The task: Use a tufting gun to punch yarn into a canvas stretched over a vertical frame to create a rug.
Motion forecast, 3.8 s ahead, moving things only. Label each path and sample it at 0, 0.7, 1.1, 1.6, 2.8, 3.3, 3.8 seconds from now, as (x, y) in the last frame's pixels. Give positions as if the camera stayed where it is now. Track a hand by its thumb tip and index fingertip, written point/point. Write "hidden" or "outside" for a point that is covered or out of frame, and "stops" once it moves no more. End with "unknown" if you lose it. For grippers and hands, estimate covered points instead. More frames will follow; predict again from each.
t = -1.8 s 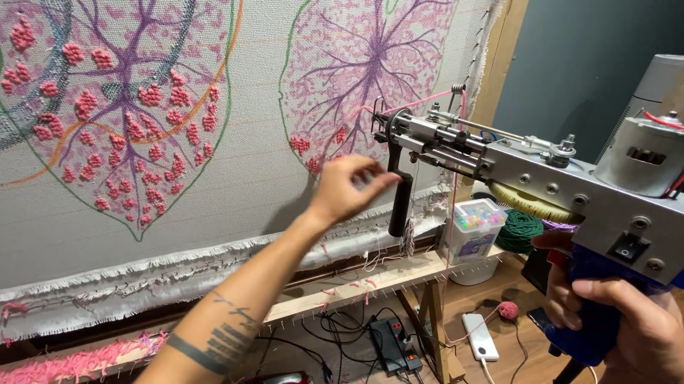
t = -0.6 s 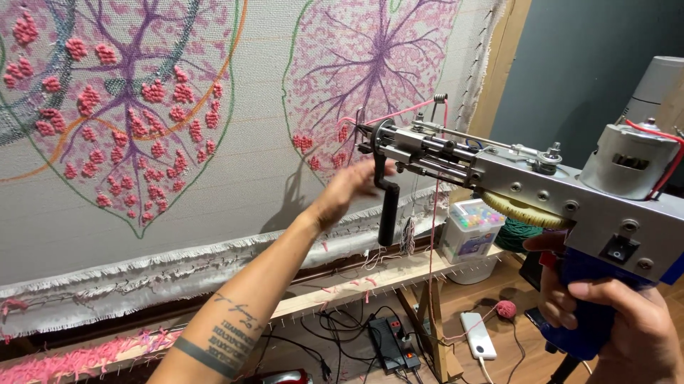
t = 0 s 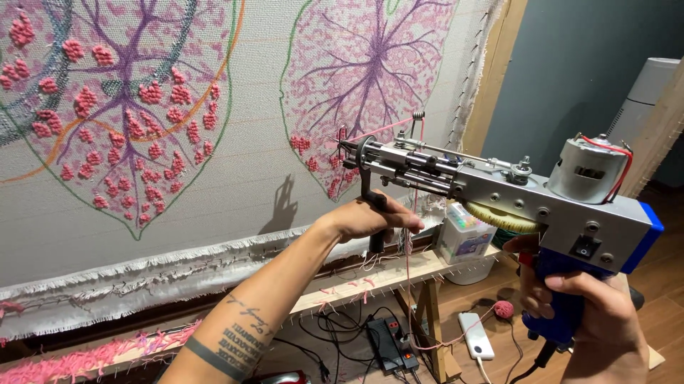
silver and blue tufting gun: (524, 205) (523, 205) (527, 196) (495, 193) (471, 175) (543, 197) (526, 196)
left hand: (414, 220)/(418, 223) (416, 212)/(430, 210) (429, 198)/(436, 202) (412, 185)/(419, 190) (396, 163)/(402, 173) (434, 197)/(448, 200) (426, 206)/(435, 209)
right hand: (559, 280)/(527, 245) (545, 275)/(518, 255) (549, 267)/(537, 251) (510, 257)/(505, 256) (481, 239)/(478, 243) (565, 280)/(552, 268) (548, 272)/(540, 261)

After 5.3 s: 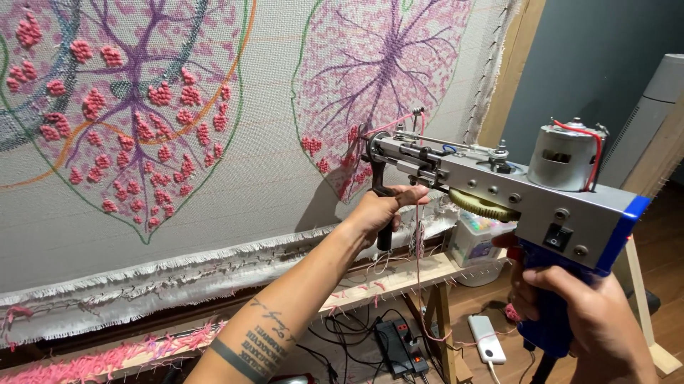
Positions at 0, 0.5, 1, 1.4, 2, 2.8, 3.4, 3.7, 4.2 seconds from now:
silver and blue tufting gun: (508, 196) (510, 199) (482, 193) (451, 191) (464, 188) (556, 185) (556, 189) (549, 189) (523, 200)
left hand: (422, 191)/(424, 195) (423, 190)/(428, 193) (406, 182)/(410, 187) (391, 175)/(389, 184) (398, 172)/(399, 177) (437, 183)/(446, 185) (348, 143)/(348, 137) (338, 124)/(335, 129) (351, 150)/(344, 140)
right hand: (531, 273)/(522, 259) (531, 278)/(529, 267) (502, 260)/(499, 250) (468, 254)/(476, 236) (480, 252)/(482, 239) (579, 278)/(550, 246) (573, 275)/(547, 251) (568, 276)/(544, 249) (547, 284)/(526, 253)

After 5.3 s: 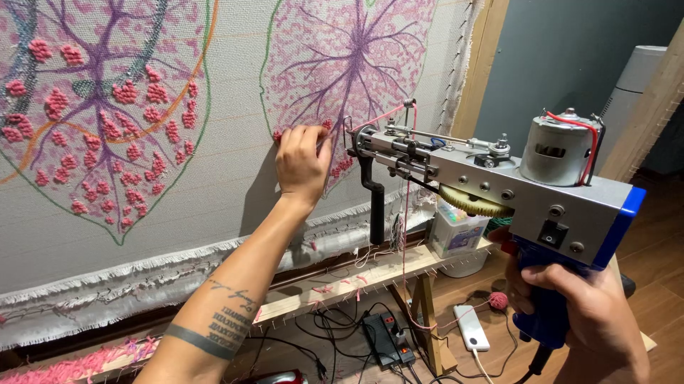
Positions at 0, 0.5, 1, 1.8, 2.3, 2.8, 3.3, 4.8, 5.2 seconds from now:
silver and blue tufting gun: (502, 190) (519, 189) (486, 223) (515, 209) (541, 210) (542, 202) (538, 198) (467, 164) (487, 158)
left hand: (330, 138)/(323, 138) (344, 189)/(341, 189) (387, 227)/(395, 231) (399, 208)/(414, 206) (413, 201)/(423, 199) (418, 191)/(424, 196) (419, 191)/(422, 197) (374, 170)/(377, 179) (390, 169)/(393, 158)
right hand: (528, 272)/(509, 242) (544, 270)/(517, 237) (537, 273)/(518, 244) (533, 269)/(512, 265) (560, 282)/(537, 270) (563, 275)/(542, 263) (558, 274)/(535, 257) (466, 225)/(457, 213) (499, 232)/(491, 225)

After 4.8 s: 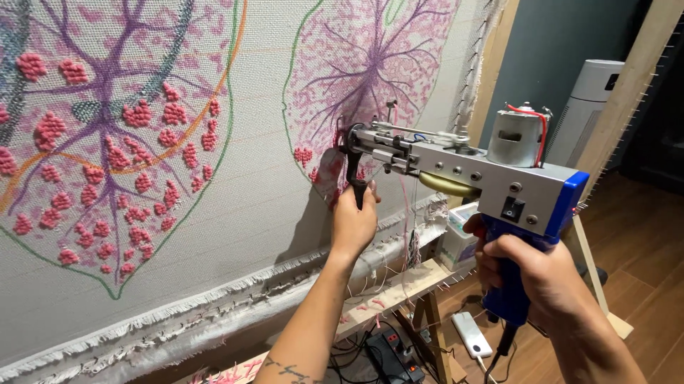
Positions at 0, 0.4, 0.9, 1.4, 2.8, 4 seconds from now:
silver and blue tufting gun: (476, 179) (496, 172) (570, 193) (595, 193) (549, 220) (540, 220)
left hand: (371, 187)/(372, 195) (391, 185)/(389, 173) (441, 201)/(446, 203) (358, 152)/(343, 137) (435, 224)/(440, 227) (433, 218)/(437, 223)
right hand: (490, 246)/(474, 232) (519, 249)/(506, 241) (601, 283)/(563, 267) (624, 287)/(578, 257) (586, 295)/(545, 272) (574, 299)/(540, 275)

